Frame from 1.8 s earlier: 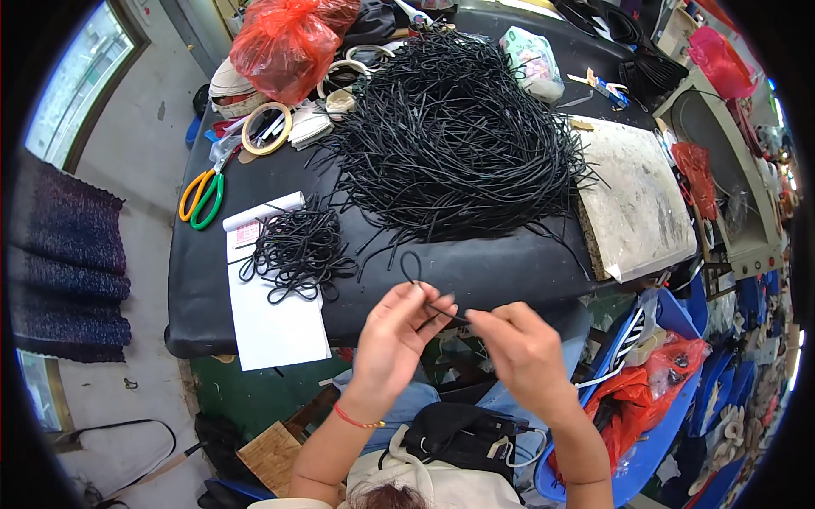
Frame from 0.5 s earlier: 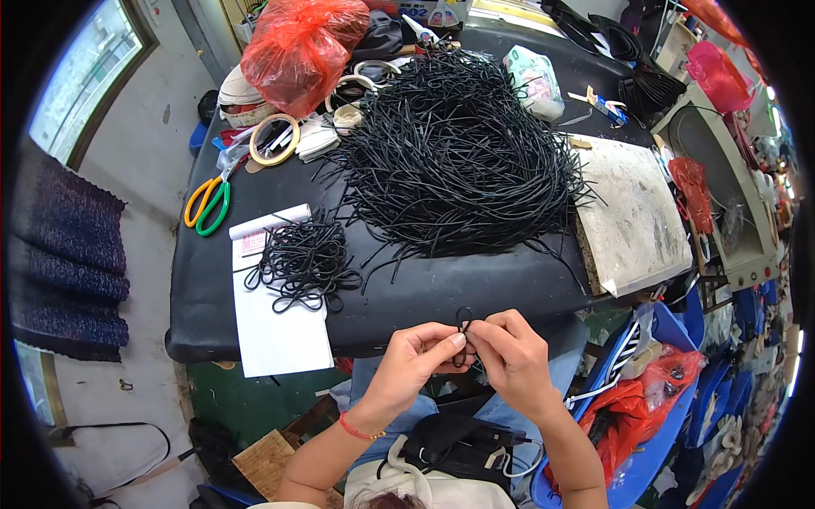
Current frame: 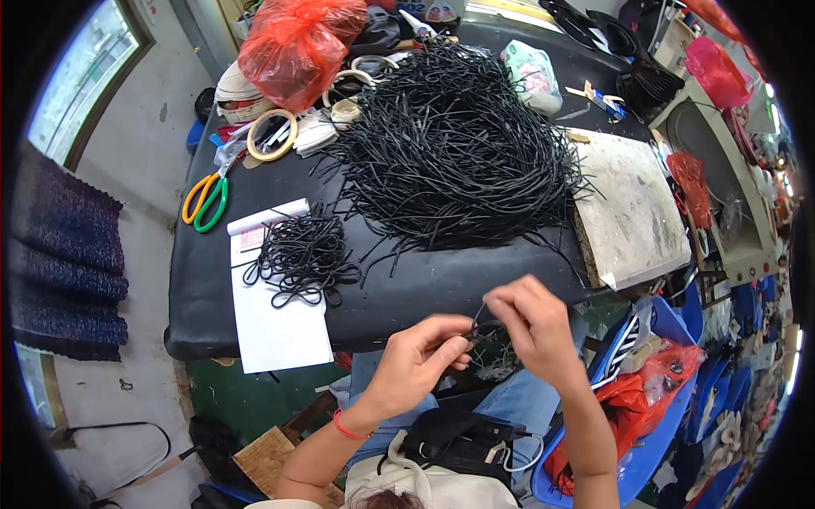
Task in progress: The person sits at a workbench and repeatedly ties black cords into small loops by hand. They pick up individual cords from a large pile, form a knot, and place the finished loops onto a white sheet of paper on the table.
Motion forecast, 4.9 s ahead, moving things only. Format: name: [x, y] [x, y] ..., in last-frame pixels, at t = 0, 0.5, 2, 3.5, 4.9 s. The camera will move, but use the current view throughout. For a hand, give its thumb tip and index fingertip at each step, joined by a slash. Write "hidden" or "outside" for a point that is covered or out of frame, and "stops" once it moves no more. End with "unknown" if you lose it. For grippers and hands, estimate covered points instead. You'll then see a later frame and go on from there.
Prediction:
black cord: [474, 328] [473, 331] [488, 351] [471, 305] [485, 329]
left hand: [460, 337]/[469, 322] [464, 332]/[472, 321] [483, 364]/[482, 352] [475, 323]/[480, 305] [481, 334]/[483, 331]
right hand: [494, 315]/[488, 304] [485, 359]/[481, 338] [499, 318]/[498, 326] [499, 303]/[493, 312] [500, 314]/[498, 323]

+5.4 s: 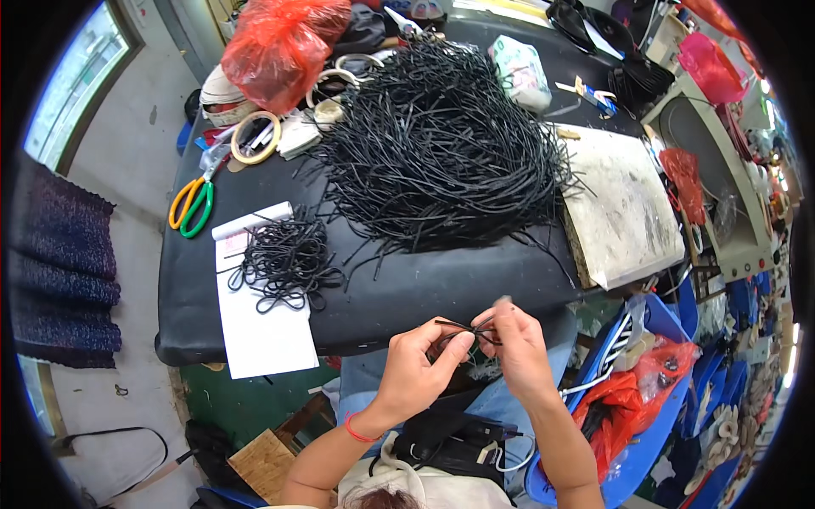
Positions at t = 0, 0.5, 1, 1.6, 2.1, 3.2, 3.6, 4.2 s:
black cord: [475, 331] [281, 304] [258, 230] [230, 216] hidden hidden hidden hidden
white paper notepad: [265, 308] [265, 308] [265, 308] [245, 250] [209, 63] [607, 198] stops
bunch of tied black cord bows: [285, 258] [285, 258] [285, 258] [285, 258] [285, 258] [263, 173] [268, 185] [268, 185]
black cord: hidden hidden hidden hidden hidden hidden [450, 307] [428, 301]
left hand: [465, 336]/[464, 334] [299, 310]/[290, 304] [264, 220]/[252, 216] [209, 186]/[213, 168] [161, 71]/[176, 13] [319, 206]/[309, 160] [421, 330]/[433, 322] [424, 312]/[437, 308]
right hand: [483, 312]/[480, 331] [432, 347]/[426, 353] [414, 350]/[418, 353] [364, 342]/[375, 341] [372, 255]/[442, 164] [478, 220]/[477, 210] [490, 288]/[491, 273] [453, 329]/[447, 308]

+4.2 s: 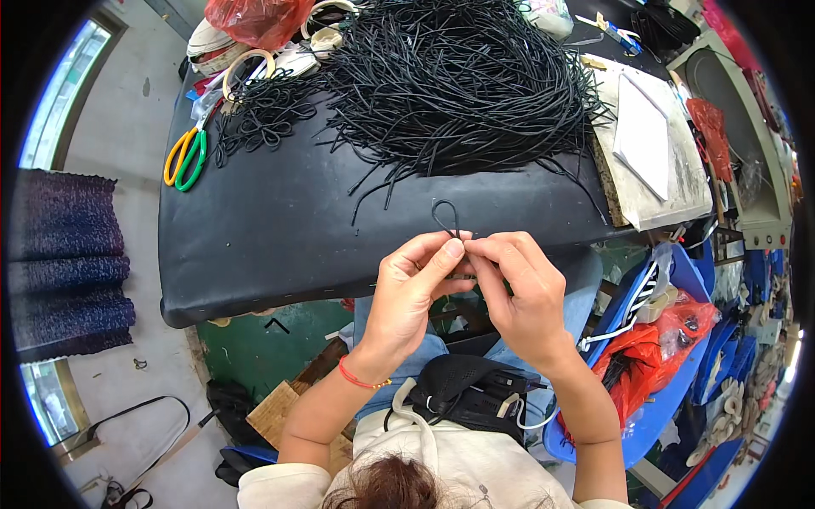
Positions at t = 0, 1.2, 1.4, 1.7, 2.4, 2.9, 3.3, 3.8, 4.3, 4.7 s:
black cord: [452, 229] [468, 251] [471, 261] [473, 258] [471, 297] [480, 280] [477, 295] [481, 265] [477, 270] [454, 258]
left hand: [448, 242]/[463, 238] [458, 266]/[468, 246] [460, 266]/[469, 249] [464, 271]/[461, 247] [474, 307]/[470, 249] [475, 299]/[474, 283] [481, 305]/[484, 300] [475, 282]/[479, 278] [473, 278]/[475, 276] [463, 260]/[480, 251]
right hand: [481, 262]/[475, 237] [482, 291]/[473, 270] [473, 298]/[466, 278] [477, 274]/[488, 272] [481, 257]/[481, 260] [525, 243]/[511, 263] [488, 268]/[498, 289] [501, 259]/[499, 261] [490, 286]/[484, 278] [520, 268]/[518, 254]

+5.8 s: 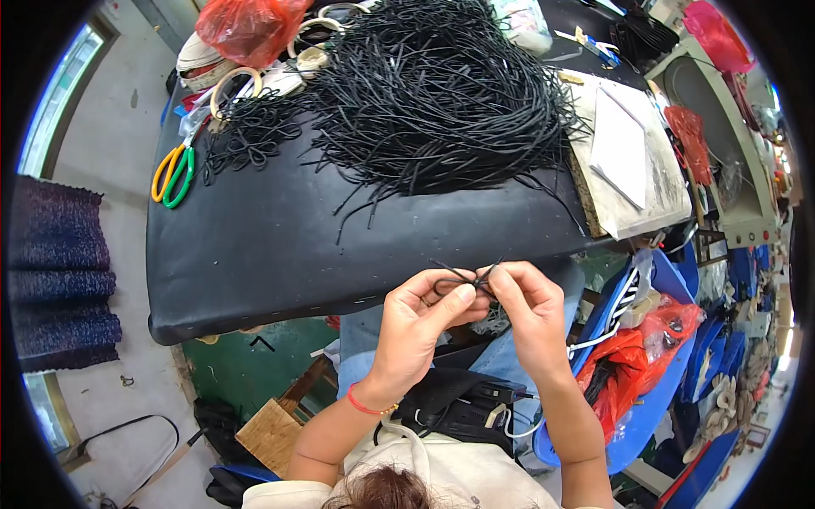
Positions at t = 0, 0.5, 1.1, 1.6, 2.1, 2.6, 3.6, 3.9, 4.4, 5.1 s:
black cord: [475, 282] [486, 296] [453, 290] [272, 220] stops
black cord: hidden hidden hidden hidden [471, 253] [430, 246] [444, 276] [453, 291] [447, 280] [453, 276]
left hand: [467, 292]/[473, 275] [479, 311]/[482, 296] [439, 291]/[446, 294] [282, 210]/[262, 193] [429, 281]/[441, 268] [432, 264]/[444, 257] [437, 280]/[449, 277] [442, 294]/[451, 285] [437, 283]/[444, 270] [443, 289]/[437, 272]
right hand: [501, 274]/[485, 267] [490, 273]/[489, 277] [453, 292]/[463, 290] [495, 154]/[497, 146] [508, 250]/[505, 228] [460, 273]/[457, 250] [465, 285]/[462, 269] [483, 280]/[474, 262] [458, 313]/[443, 298] [450, 285]/[464, 292]

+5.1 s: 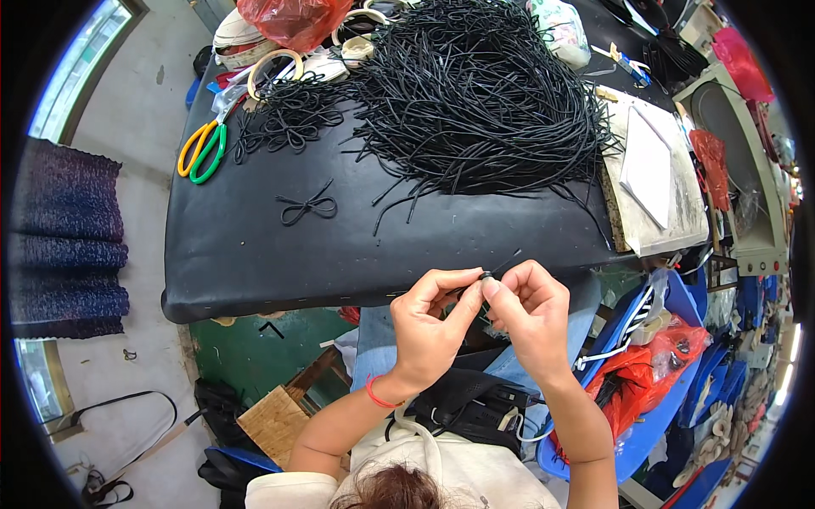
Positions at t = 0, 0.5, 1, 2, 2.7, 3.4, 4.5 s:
black cord: [489, 276] [484, 308] [494, 306] [491, 289] [473, 270] [498, 307] [511, 294]
left hand: [478, 288]/[473, 271] [488, 317]/[482, 275] [491, 317]/[492, 310] [485, 299]/[489, 298] [473, 268]/[489, 260] [493, 302]/[504, 309] [506, 311]/[508, 295]
right hand: [487, 285]/[498, 293] [497, 272]/[497, 274] [496, 283]/[502, 304] [504, 303]/[495, 293] [528, 288]/[524, 276] [522, 261]/[498, 283] [519, 276]/[518, 283]

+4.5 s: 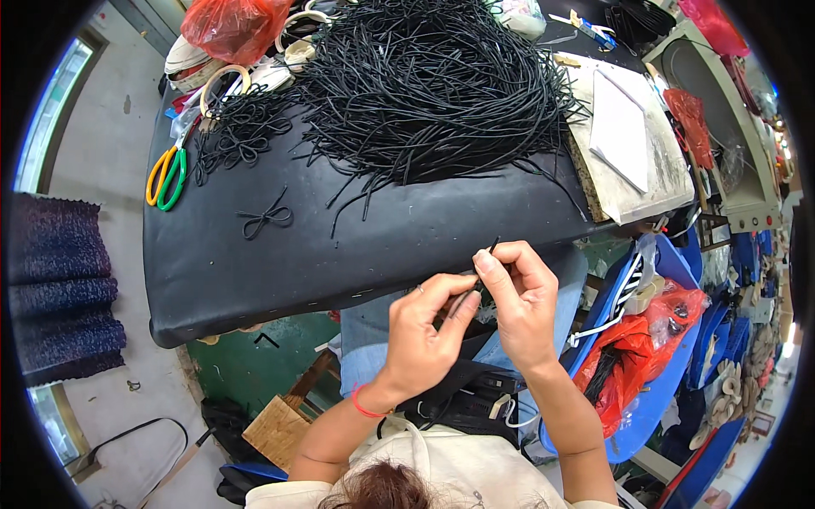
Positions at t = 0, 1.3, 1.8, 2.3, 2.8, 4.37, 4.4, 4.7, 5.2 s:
black cord: [474, 282] [452, 277] [350, 239] [263, 207] stops
black cord: hidden hidden hidden [447, 209] [471, 242] [450, 280] [456, 281] [457, 265] [457, 269]
left hand: [474, 300]/[474, 282] [423, 272]/[430, 262] [322, 205]/[306, 180] [419, 230]/[423, 195] [441, 284]/[454, 281] [436, 283]/[443, 280] [440, 291]/[448, 285] [443, 282]/[453, 264] [440, 279]/[443, 262]
right hand: [483, 262]/[483, 269] [490, 242]/[463, 264] [475, 153]/[474, 140] [473, 209]/[475, 197] [510, 224]/[520, 211] [476, 293]/[464, 270] [478, 297]/[464, 275] [473, 286]/[464, 276] [462, 287]/[462, 285]

